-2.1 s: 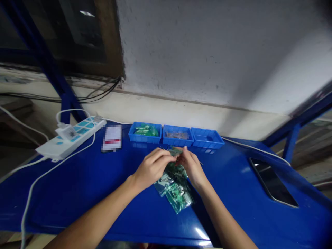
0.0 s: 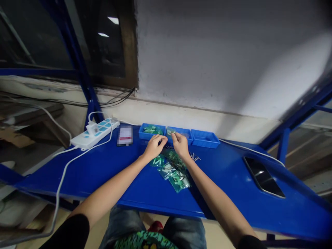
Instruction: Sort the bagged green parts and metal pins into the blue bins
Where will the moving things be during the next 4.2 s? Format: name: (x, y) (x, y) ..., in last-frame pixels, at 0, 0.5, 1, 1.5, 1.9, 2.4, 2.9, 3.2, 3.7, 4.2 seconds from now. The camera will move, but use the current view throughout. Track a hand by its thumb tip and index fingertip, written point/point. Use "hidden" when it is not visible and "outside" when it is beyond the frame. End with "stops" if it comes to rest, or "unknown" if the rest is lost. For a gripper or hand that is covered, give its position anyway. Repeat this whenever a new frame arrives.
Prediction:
small bag of green parts: (170, 133) (164, 135) (172, 124) (173, 126) (176, 144) (169, 142) (176, 141) (170, 142) (172, 143) (158, 127)
left hand: (167, 138)/(168, 140) (161, 137)/(161, 135) (165, 130)/(169, 127) (173, 123)/(173, 122) (174, 148)/(177, 148) (166, 138)/(167, 145) (173, 147)/(174, 140) (167, 141)/(168, 141) (169, 140)/(173, 147) (159, 121)/(157, 123)
right hand: (173, 134)/(169, 138) (169, 139)/(166, 140) (174, 123)/(172, 126) (180, 129)/(176, 125) (179, 138)/(177, 138) (173, 148)/(169, 147) (177, 142)/(173, 142) (177, 148)/(170, 142) (175, 146)/(170, 140) (187, 149)/(176, 145)

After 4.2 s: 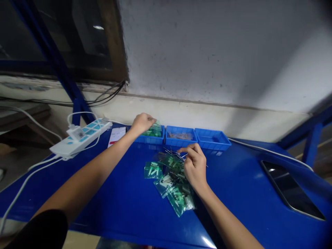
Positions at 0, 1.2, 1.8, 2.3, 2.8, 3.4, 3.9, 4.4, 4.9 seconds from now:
small bag of green parts: (174, 163) (174, 152) (168, 145) (169, 146) (175, 144) (169, 146) (165, 145) (162, 134) (160, 128)
left hand: (155, 120)/(154, 122) (166, 149)/(167, 149) (164, 148)/(165, 141) (166, 148)/(167, 145) (169, 155)/(173, 149) (166, 148)/(170, 145) (162, 143)/(166, 146) (162, 132)/(162, 132) (161, 127)/(160, 125)
right hand: (190, 158)/(176, 153) (175, 155)/(176, 145) (177, 152)/(172, 153) (176, 155)/(171, 148) (183, 146)/(173, 149) (175, 153)/(169, 150) (173, 158)/(165, 147) (168, 162)/(168, 165) (167, 163)/(165, 161)

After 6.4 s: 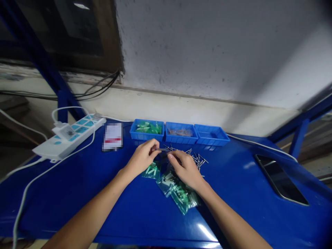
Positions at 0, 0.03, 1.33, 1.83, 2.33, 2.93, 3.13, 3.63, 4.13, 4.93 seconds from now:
clear bag of brown parts: (163, 155) (164, 155) (166, 153) (173, 152) (166, 157) (171, 152) (173, 151) (173, 152) (167, 150) (225, 128)
left hand: (158, 152)/(159, 151) (159, 151)/(160, 152) (162, 146)/(166, 155) (167, 156)/(176, 151) (162, 159)/(161, 155) (162, 153)/(166, 155) (167, 149)/(169, 154) (169, 155)/(170, 151) (162, 143)/(171, 154) (161, 164)/(166, 154)
right hand: (171, 154)/(168, 160) (171, 153)/(168, 161) (173, 160)/(165, 151) (179, 148)/(178, 156) (191, 140)/(194, 131) (174, 150)/(175, 155) (178, 150)/(176, 152) (177, 149)/(172, 156) (175, 157)/(171, 157) (229, 134)/(223, 129)

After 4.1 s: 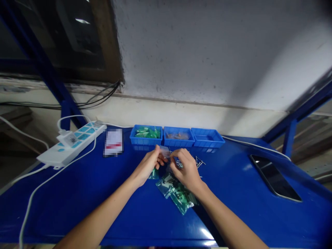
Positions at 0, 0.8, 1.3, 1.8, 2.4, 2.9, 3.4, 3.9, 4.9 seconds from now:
small bag of green parts: (154, 174) (154, 174) (152, 174) (166, 147) (169, 152) (174, 152) (163, 149) (173, 152) (173, 150)
clear bag of brown parts: (165, 153) (217, 131) hidden hidden hidden hidden hidden hidden hidden
left hand: (161, 146)/(169, 157) (161, 167)/(165, 157) (157, 178)/(157, 164) (164, 156)/(163, 159) (162, 151)/(161, 156) (171, 165)/(173, 166) (158, 147)/(159, 151) (166, 158)/(169, 155) (167, 154)/(169, 152)
right hand: (173, 160)/(169, 160) (220, 135)/(215, 132) (180, 152)/(177, 147) (173, 150)/(171, 161) (177, 158)/(170, 154) (173, 152)/(167, 158) (173, 160)/(167, 154) (179, 149)/(179, 157) (177, 152)/(175, 157)

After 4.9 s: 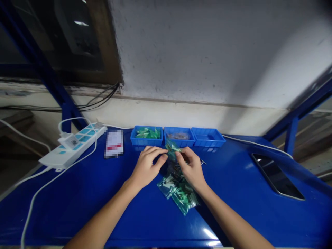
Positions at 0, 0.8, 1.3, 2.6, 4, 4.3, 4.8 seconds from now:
small bag of green parts: (173, 150) (169, 149) (164, 150) (155, 132) hidden hidden hidden
bunch of metal pins: (198, 158) (198, 158) (198, 158) (198, 158) (175, 158) (171, 159) (172, 163)
left hand: (167, 155)/(169, 152) (163, 158)/(172, 151) (160, 149)/(160, 148) (156, 135)/(155, 132) (163, 156)/(164, 157) (164, 157)/(166, 157) (162, 155)/(165, 156)
right hand: (177, 152)/(175, 157) (174, 153)/(172, 160) (171, 161)/(166, 158) (176, 156)/(173, 153) (171, 165)/(169, 151) (167, 166)/(166, 154) (170, 168)/(169, 162)

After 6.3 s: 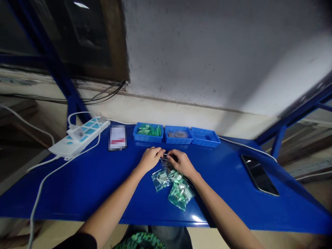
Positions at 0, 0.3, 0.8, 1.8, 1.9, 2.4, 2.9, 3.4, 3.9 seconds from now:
bunch of metal pins: (168, 157) (168, 155) (170, 155) (176, 164) (176, 164) (176, 164) (176, 164) (176, 164) (168, 156)
left hand: (164, 150)/(162, 158) (164, 150)/(165, 151) (163, 148)/(164, 153) (152, 140)/(154, 135) (151, 138)/(152, 134) (152, 134)/(152, 133) (149, 137)/(149, 134) (164, 150)/(168, 151) (167, 146)/(170, 145)
right hand: (168, 157)/(166, 156) (172, 152)/(170, 156) (178, 149)/(175, 152) (184, 140)/(185, 138) (185, 140)/(185, 138) (182, 138)/(183, 137) (182, 140)/(183, 138) (185, 140)/(184, 137) (172, 149)/(169, 148)

